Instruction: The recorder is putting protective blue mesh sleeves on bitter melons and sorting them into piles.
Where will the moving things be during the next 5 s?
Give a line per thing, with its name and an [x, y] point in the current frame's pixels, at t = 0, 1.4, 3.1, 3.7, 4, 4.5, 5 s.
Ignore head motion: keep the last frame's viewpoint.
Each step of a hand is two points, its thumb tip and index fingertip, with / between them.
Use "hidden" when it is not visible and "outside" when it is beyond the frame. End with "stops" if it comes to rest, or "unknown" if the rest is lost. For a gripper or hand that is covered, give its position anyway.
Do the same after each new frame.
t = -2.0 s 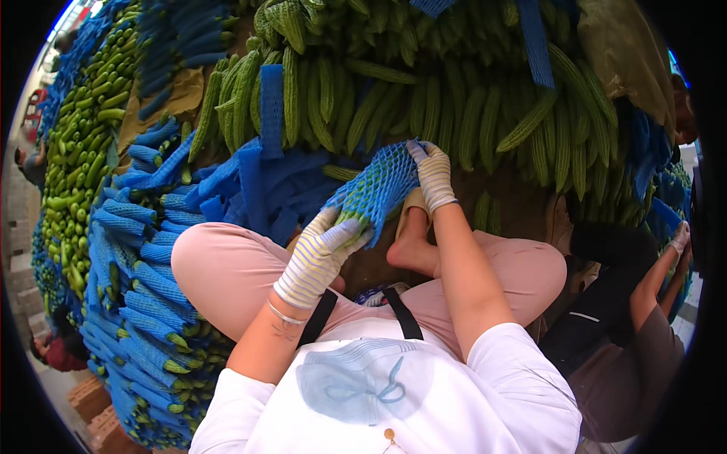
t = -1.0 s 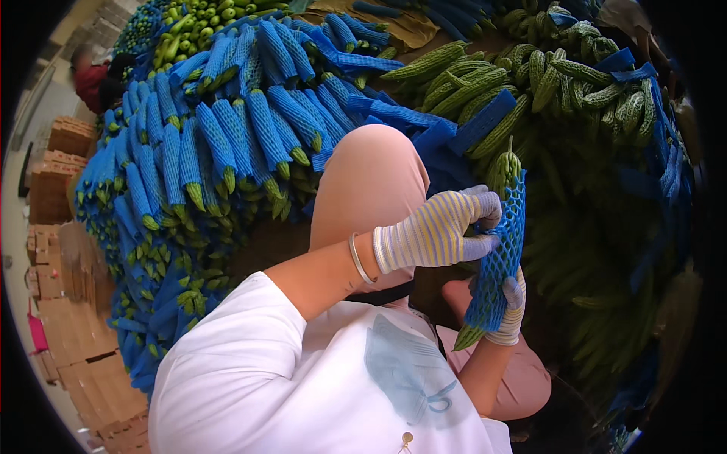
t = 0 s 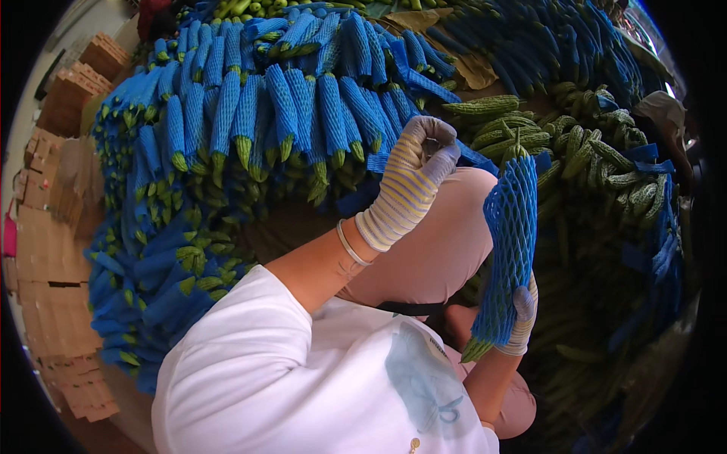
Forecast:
blue mesh sleeve: hidden hidden [525, 273] [515, 274] [518, 273] [517, 250] [523, 300]
left hand: [460, 166]/[456, 150] [375, 104]/[370, 67] [526, 273]/[527, 266] [526, 277]/[526, 274] [529, 271]/[530, 269] [539, 287]/[541, 288] [504, 291]/[509, 291]
right hand: [522, 287]/[506, 250] [455, 281]/[467, 272] [513, 276]/[522, 271] [510, 287]/[507, 271] [518, 289]/[512, 268] [493, 278]/[492, 273] [506, 291]/[507, 288]

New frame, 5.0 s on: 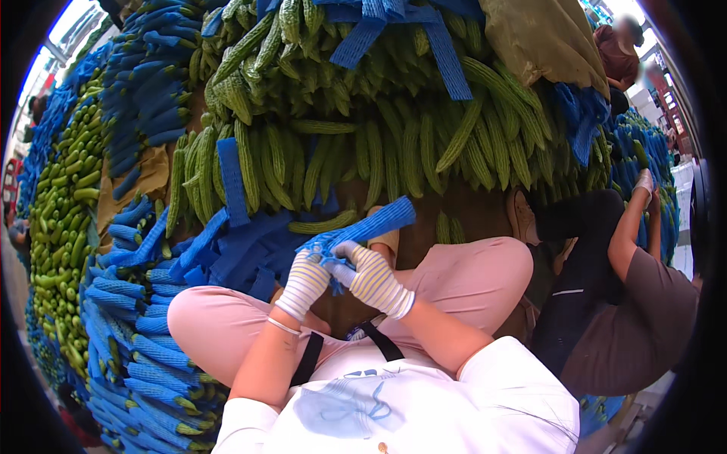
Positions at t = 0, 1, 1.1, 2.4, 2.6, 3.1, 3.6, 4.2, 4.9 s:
blue mesh sleeve: [354, 233] [288, 274] [297, 280] [310, 291] [329, 259] [353, 238] [363, 237] [237, 271] outside
green bitter melon: hidden [382, 158] [382, 158] [348, 231] [334, 252] [353, 242] [365, 244] [246, 243] outside
left hand: [338, 253]/[342, 242] [293, 219]/[299, 196] [312, 223]/[310, 203] [338, 265]/[338, 247] [330, 268]/[334, 252] [334, 264]/[327, 247] [353, 278]/[349, 256] [196, 264]/[228, 230] outside
right hand: [329, 267]/[330, 258] [360, 202]/[361, 204] [389, 193]/[401, 189] [334, 259]/[327, 258] [349, 210]/[349, 212] [370, 195]/[374, 196] [376, 213]/[380, 217] [363, 229]/[347, 209] [332, 196]/[327, 189]

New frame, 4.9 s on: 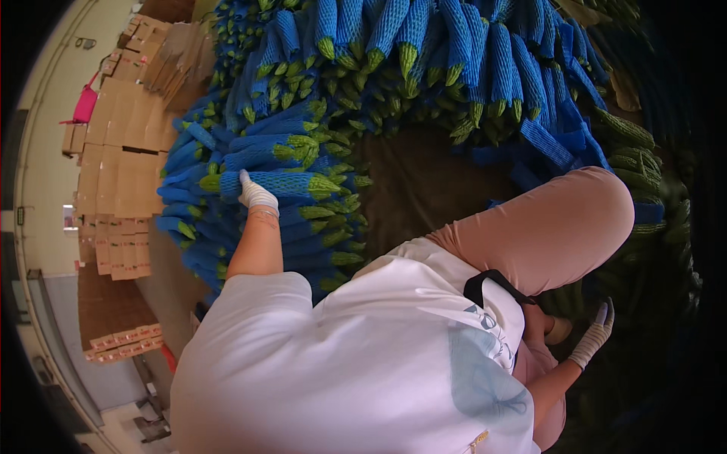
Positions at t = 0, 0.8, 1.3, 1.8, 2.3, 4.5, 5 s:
blue mesh sleeve: [633, 414] [633, 414] [636, 378] [602, 348] [601, 336] [580, 275] [592, 300]
green bitter melon: hidden hidden hidden hidden [593, 350] [593, 350] [603, 332]
left hand: [242, 165]/[244, 187] [295, 57]/[273, 50] [634, 276]/[650, 273] [593, 334]/[592, 334] [600, 320]/[600, 321] [576, 264]/[579, 275] [582, 327]/[596, 310]
right hand: [605, 305]/[607, 297] [629, 360]/[634, 366] [621, 374]/[627, 374] [594, 337]/[596, 334] [586, 337]/[592, 328] [577, 334]/[572, 330] [590, 324]/[586, 312]

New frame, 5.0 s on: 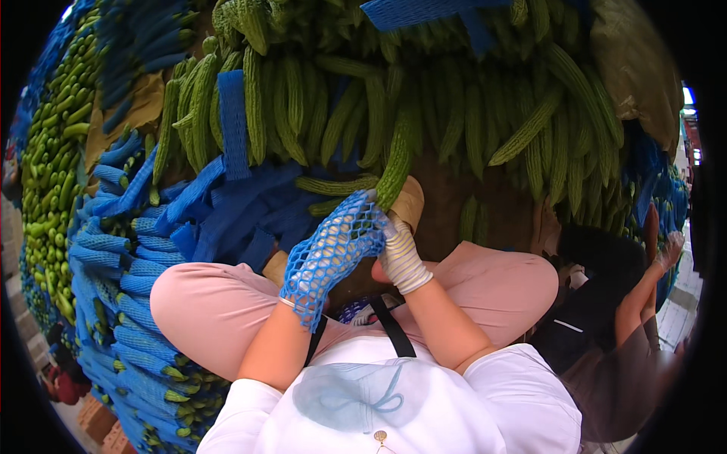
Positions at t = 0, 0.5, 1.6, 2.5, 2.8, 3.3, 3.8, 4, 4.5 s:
blue mesh sleeve: [332, 252] [369, 236] [357, 243] [311, 283] [176, 413] outside hidden hidden hidden
green bitter melon: [396, 165] [366, 253] [354, 246] [306, 272] [181, 432] outside hidden hidden hidden
left hand: [378, 235]/[362, 192] [340, 282]/[345, 257] [330, 328]/[325, 288] [224, 296]/[218, 269] [148, 423]/[146, 393] outside [183, 436]/[176, 436] [138, 382]/[120, 368] [305, 188]/[300, 148]
right hand: [380, 206]/[367, 203] [394, 168]/[394, 173] [438, 194]/[411, 189] [330, 330]/[318, 248] [292, 314]/[248, 242] [335, 182]/[332, 170] [344, 201]/[342, 189] [337, 194]/[335, 179] outside

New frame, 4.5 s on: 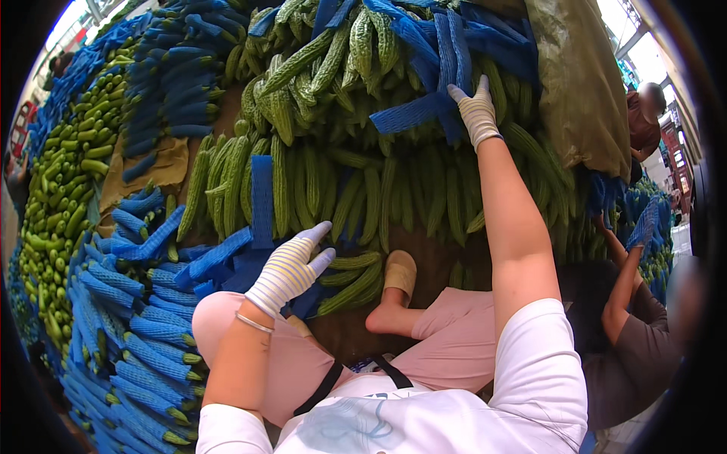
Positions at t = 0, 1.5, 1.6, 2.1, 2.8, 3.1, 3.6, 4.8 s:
blue mesh sleeve: [409, 113] [399, 276] [384, 284] [363, 285] [346, 301] [353, 306] [350, 307] [372, 308]
green bitter melon: hidden hidden hidden [433, 209] [433, 209] [435, 203] [391, 221] [367, 308]
left hand: [326, 254]/[322, 224] [367, 296]/[371, 279] [357, 285]/[361, 267] [368, 291]/[372, 275] [386, 277]/[374, 250] [391, 281]/[375, 251] [391, 287]/[375, 249] [333, 298]/[333, 286]
right hand: [454, 87]/[472, 75] [377, 307]/[375, 301] [367, 323]/[366, 317] [357, 334]/[351, 328] [436, 231]/[444, 233] [443, 199]/[434, 201] [390, 259]/[381, 251] [388, 330]/[364, 313]

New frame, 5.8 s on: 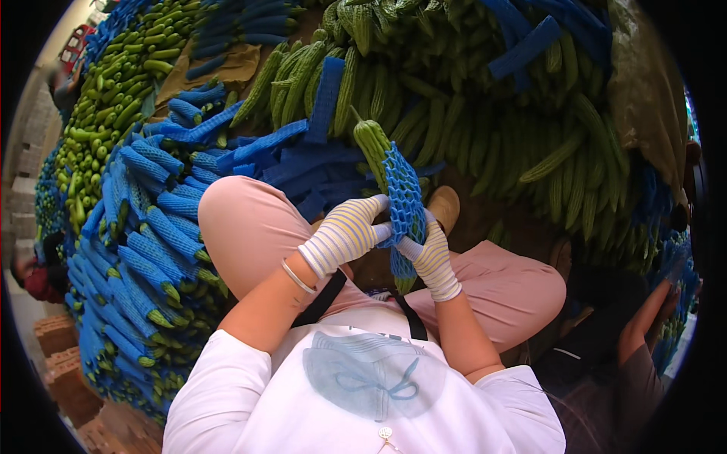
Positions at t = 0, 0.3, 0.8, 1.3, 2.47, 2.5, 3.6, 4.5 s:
blue mesh sleeve: [404, 211] [400, 210] [366, 175] [127, 312] hidden hidden hidden hidden
green bitter melon: [396, 202] [398, 206] [365, 179] [136, 308] hidden hidden hidden hidden
blue mesh sleeve: [525, 48] [525, 48] [525, 48] [525, 48] [525, 48] [525, 48] [442, 160] [420, 174]
left hand: [391, 228]/[391, 212] [371, 184]/[372, 179] [343, 163]/[353, 152] [114, 316]/[118, 302] [319, 152]/[323, 117] [339, 149]/[345, 118] [405, 160]/[407, 154] [398, 195]/[406, 191]
right hand: [395, 236]/[403, 207] [420, 234]/[395, 221] [391, 226]/[391, 190] [426, 164]/[426, 162] [480, 102]/[485, 90] [485, 92]/[490, 81] [444, 177]/[441, 168] [408, 190]/[405, 182]

